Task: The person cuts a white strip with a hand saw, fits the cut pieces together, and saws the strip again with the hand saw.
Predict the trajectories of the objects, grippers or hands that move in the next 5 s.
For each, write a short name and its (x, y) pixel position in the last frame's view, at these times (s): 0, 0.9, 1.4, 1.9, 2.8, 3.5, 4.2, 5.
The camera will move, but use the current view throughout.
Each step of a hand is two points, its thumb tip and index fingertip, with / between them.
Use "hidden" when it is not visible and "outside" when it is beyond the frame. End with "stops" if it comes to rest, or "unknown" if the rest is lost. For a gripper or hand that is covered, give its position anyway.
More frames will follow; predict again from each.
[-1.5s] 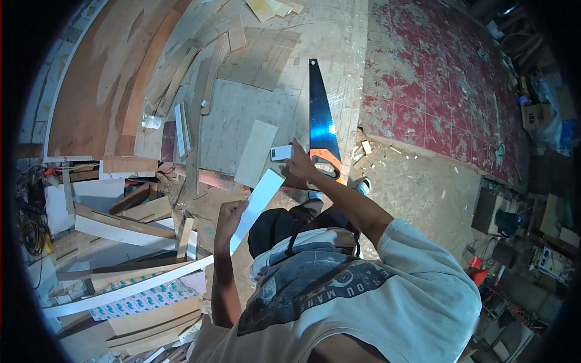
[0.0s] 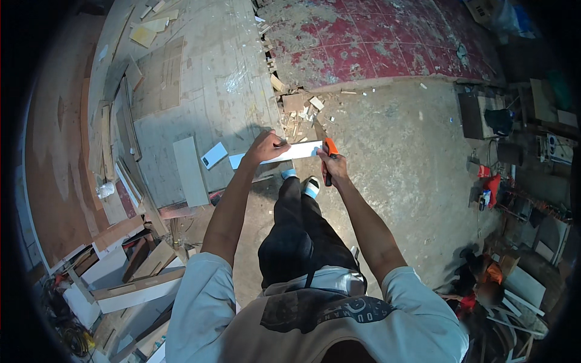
hand saw with orange handle: (326, 145) (333, 141) (315, 156) (297, 160) (295, 160) (305, 165) (295, 160) (292, 164)
left hand: (288, 147)/(278, 148) (285, 140)/(281, 137) (286, 141)/(281, 138) (286, 141)/(280, 138) (284, 140)/(276, 137) (284, 141)/(279, 138) (281, 141)/(276, 141) (276, 130)/(272, 130)
right hand: (318, 149)/(318, 150) (324, 143)/(325, 149) (311, 187)/(316, 192) (295, 192)/(298, 195) (292, 194)/(297, 198) (299, 201)/(305, 208) (290, 193)/(294, 195) (289, 198)/(292, 201)

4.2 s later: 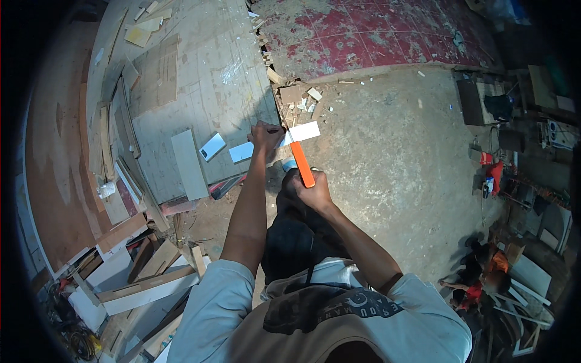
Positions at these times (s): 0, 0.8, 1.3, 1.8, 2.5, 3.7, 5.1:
left hand: (283, 131)/(278, 131) (277, 120)/(273, 120) stops
right hand: (292, 181)/(297, 183) (292, 186)/(295, 189) (291, 182)/(297, 187) (292, 182)/(298, 187) (295, 192)/(301, 198) (293, 187)/(297, 190) (291, 185)/(298, 192)

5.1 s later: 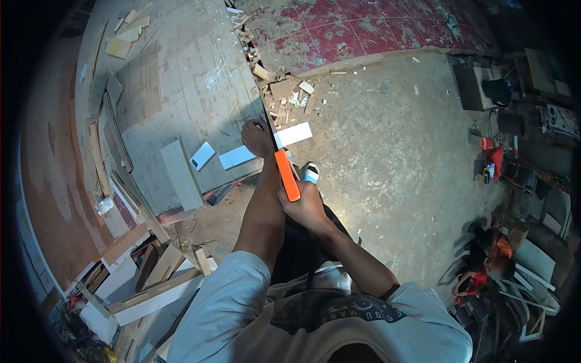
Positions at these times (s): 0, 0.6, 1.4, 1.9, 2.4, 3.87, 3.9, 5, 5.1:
hand saw with orange handle: (281, 155) (285, 155) (291, 176) (296, 191) (315, 164) (286, 157) stops
right hand: (281, 193)/(289, 198) (285, 195)/(292, 198) (290, 215)/(299, 223) (294, 233)/(306, 242) (310, 207)/(320, 218) (289, 195)/(293, 192) (289, 196)/(293, 193) (285, 197)/(288, 198) (285, 198)/(288, 198)

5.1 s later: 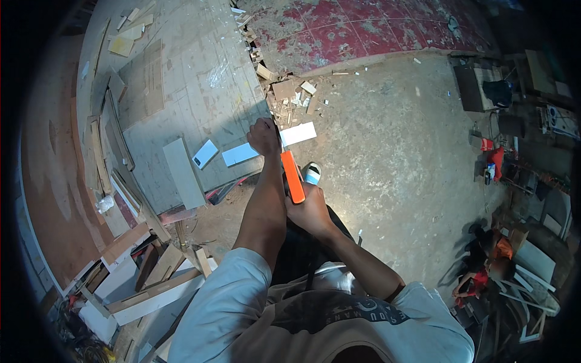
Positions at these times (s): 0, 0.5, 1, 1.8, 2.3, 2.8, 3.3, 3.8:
hand saw with orange handle: (286, 155) (289, 159) (294, 171) (303, 189) (308, 207) (320, 227) (349, 203) (331, 125)
left hand: (267, 120)/(267, 125) (264, 119)/(266, 126) (262, 119)/(264, 125) (262, 119)/(264, 126) (262, 120)/(263, 126) (264, 120)/(265, 124) (262, 119)/(263, 124) (282, 127)/(277, 127)
right hand: (289, 196)/(291, 196) (292, 203)/(297, 202) (299, 215)/(300, 216) (308, 236)/(312, 238) (312, 256)/(317, 259) (323, 278)/(330, 283) (338, 263)/(345, 272) (318, 126)/(322, 130)

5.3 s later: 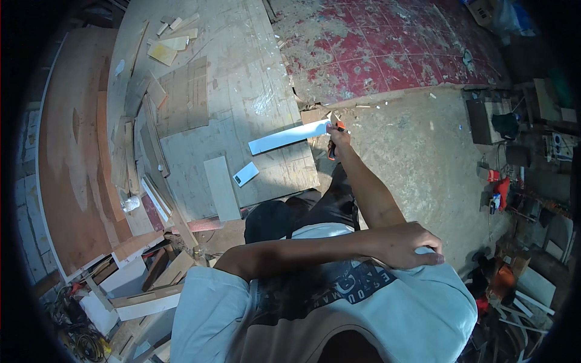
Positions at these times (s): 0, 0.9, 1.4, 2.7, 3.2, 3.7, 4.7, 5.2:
hand saw with orange handle: (338, 129) (343, 133) (343, 133) (310, 143) (310, 143) (311, 143) (317, 162) (321, 139)
left hand: (436, 261)/(435, 254) (310, 134)/(305, 123) (294, 125)/(296, 123) (297, 121)/(294, 126) stops
right hand: (325, 124)/(328, 128) (332, 132)/(331, 133) (331, 137)/(334, 141) (310, 176)/(314, 175) (309, 179)/(311, 169) (313, 181)/(313, 173) (319, 202)/(319, 197) (320, 173)/(326, 174)

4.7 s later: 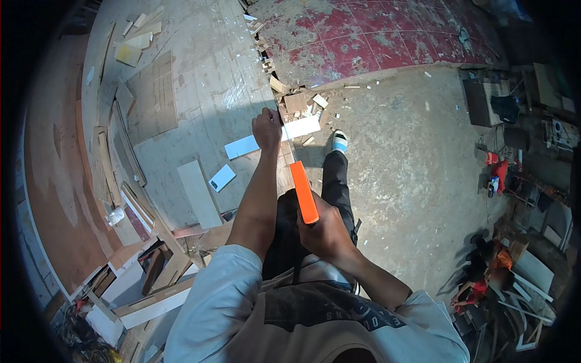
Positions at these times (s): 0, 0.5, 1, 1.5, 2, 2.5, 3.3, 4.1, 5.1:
hand saw with orange handle: (297, 167) (302, 136) (294, 133) (300, 170) (305, 163) (306, 154) (295, 146) (293, 149) (291, 149)
left hand: (273, 110)/(271, 116) (276, 110)/(273, 116) (277, 110)/(274, 116) (275, 112)/(274, 118) (285, 136)/(279, 129) (288, 141)/(281, 126) (285, 143)/(280, 125) (283, 140)/(281, 131) (280, 139)/(279, 129)
right hand: (301, 216)/(301, 209) (303, 175)/(310, 177) (295, 170)/(300, 170) (302, 215)/(304, 212) (308, 208)/(309, 189) (306, 206)/(310, 182) (299, 199)/(302, 167) (297, 193)/(295, 174) (296, 192)/(293, 170)

